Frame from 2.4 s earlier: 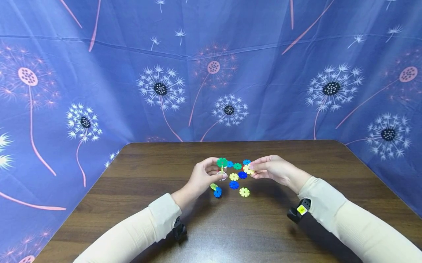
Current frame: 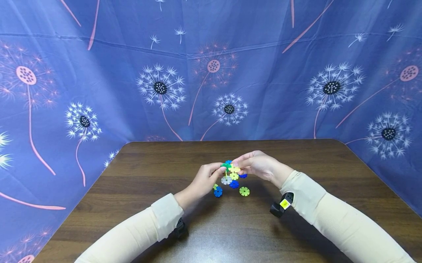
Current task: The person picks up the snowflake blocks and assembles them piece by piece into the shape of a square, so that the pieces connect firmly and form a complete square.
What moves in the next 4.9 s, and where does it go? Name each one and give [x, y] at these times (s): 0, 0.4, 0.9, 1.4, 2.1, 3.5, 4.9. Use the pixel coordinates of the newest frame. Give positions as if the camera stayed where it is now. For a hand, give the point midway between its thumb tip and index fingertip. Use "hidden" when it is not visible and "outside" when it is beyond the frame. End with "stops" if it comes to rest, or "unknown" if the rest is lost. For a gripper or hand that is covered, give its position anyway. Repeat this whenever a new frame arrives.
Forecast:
right hand: [237, 166] [236, 167] [236, 166] [240, 166] [244, 182] [248, 194] [248, 187]

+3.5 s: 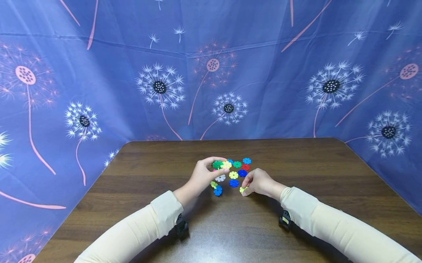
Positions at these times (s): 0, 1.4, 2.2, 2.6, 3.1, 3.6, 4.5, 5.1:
lime snowflake block: [243, 190] [243, 186] [240, 168] [237, 166] [235, 166] stops
right hand: [247, 193] [248, 186] [245, 168] [243, 166] [241, 166] [240, 166] [241, 163] [250, 157]

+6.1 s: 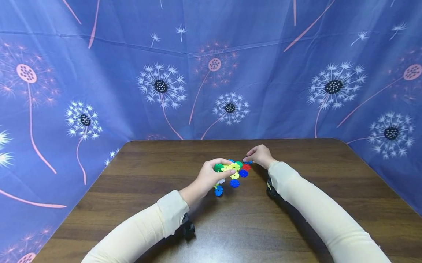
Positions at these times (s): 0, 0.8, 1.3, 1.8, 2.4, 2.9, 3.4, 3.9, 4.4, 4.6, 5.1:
light blue snowflake block: [249, 162] [248, 162] [247, 159] [245, 160] [243, 166] [243, 167] [244, 169] [243, 170] [241, 170] [240, 169] [238, 168]
right hand: [250, 159] [252, 161] [252, 158] [249, 159] [248, 165] [248, 167] [248, 168] [248, 168] [246, 168] stops

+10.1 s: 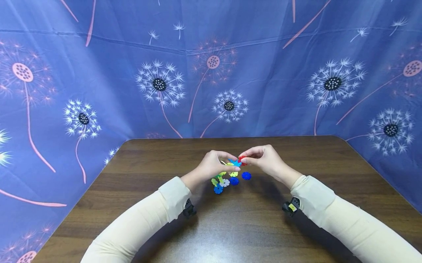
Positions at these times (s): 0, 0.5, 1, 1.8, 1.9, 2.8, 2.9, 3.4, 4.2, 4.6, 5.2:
green, lime and white snowflake block assembly: [220, 179] [220, 180] [222, 180] [225, 179] [225, 179] [226, 180] [226, 180] [227, 180] [228, 180] [231, 182] [231, 187]
yellow snowflake block: [223, 172] [222, 174] [221, 175] [223, 175] [223, 175] [225, 176] [225, 176] [226, 176] [226, 176] [229, 178] [229, 182]
lime snowflake block: [229, 165] [226, 168] [223, 170] [223, 170] [223, 170] [225, 172] [225, 172] [226, 173] [227, 173] [228, 172] [229, 176]
light blue snowflake block: [235, 164] [233, 164] [226, 161] [224, 162] [224, 161] [225, 163] [225, 163] [226, 163] [227, 164] [229, 166] [229, 171]
red snowflake block: [242, 159] [237, 158] [228, 153] [224, 154] [224, 154] [225, 156] [225, 156] [226, 157] [227, 157] [228, 159] [229, 163]
dark blue snowflake block: [247, 175] [247, 175] [247, 175] [245, 174] [245, 174] [248, 168] [247, 166] [240, 159] [237, 159] [238, 160] [237, 165]
left hand: [243, 166] [242, 166] [234, 161] [231, 161] [231, 161] [232, 163] [233, 162] [234, 164] [236, 165] [233, 162] [234, 167]
right hand: [245, 160] [240, 157] [244, 156] [249, 175] [248, 176] [252, 166] [251, 164] [245, 158] [242, 158] [242, 158] [240, 163]

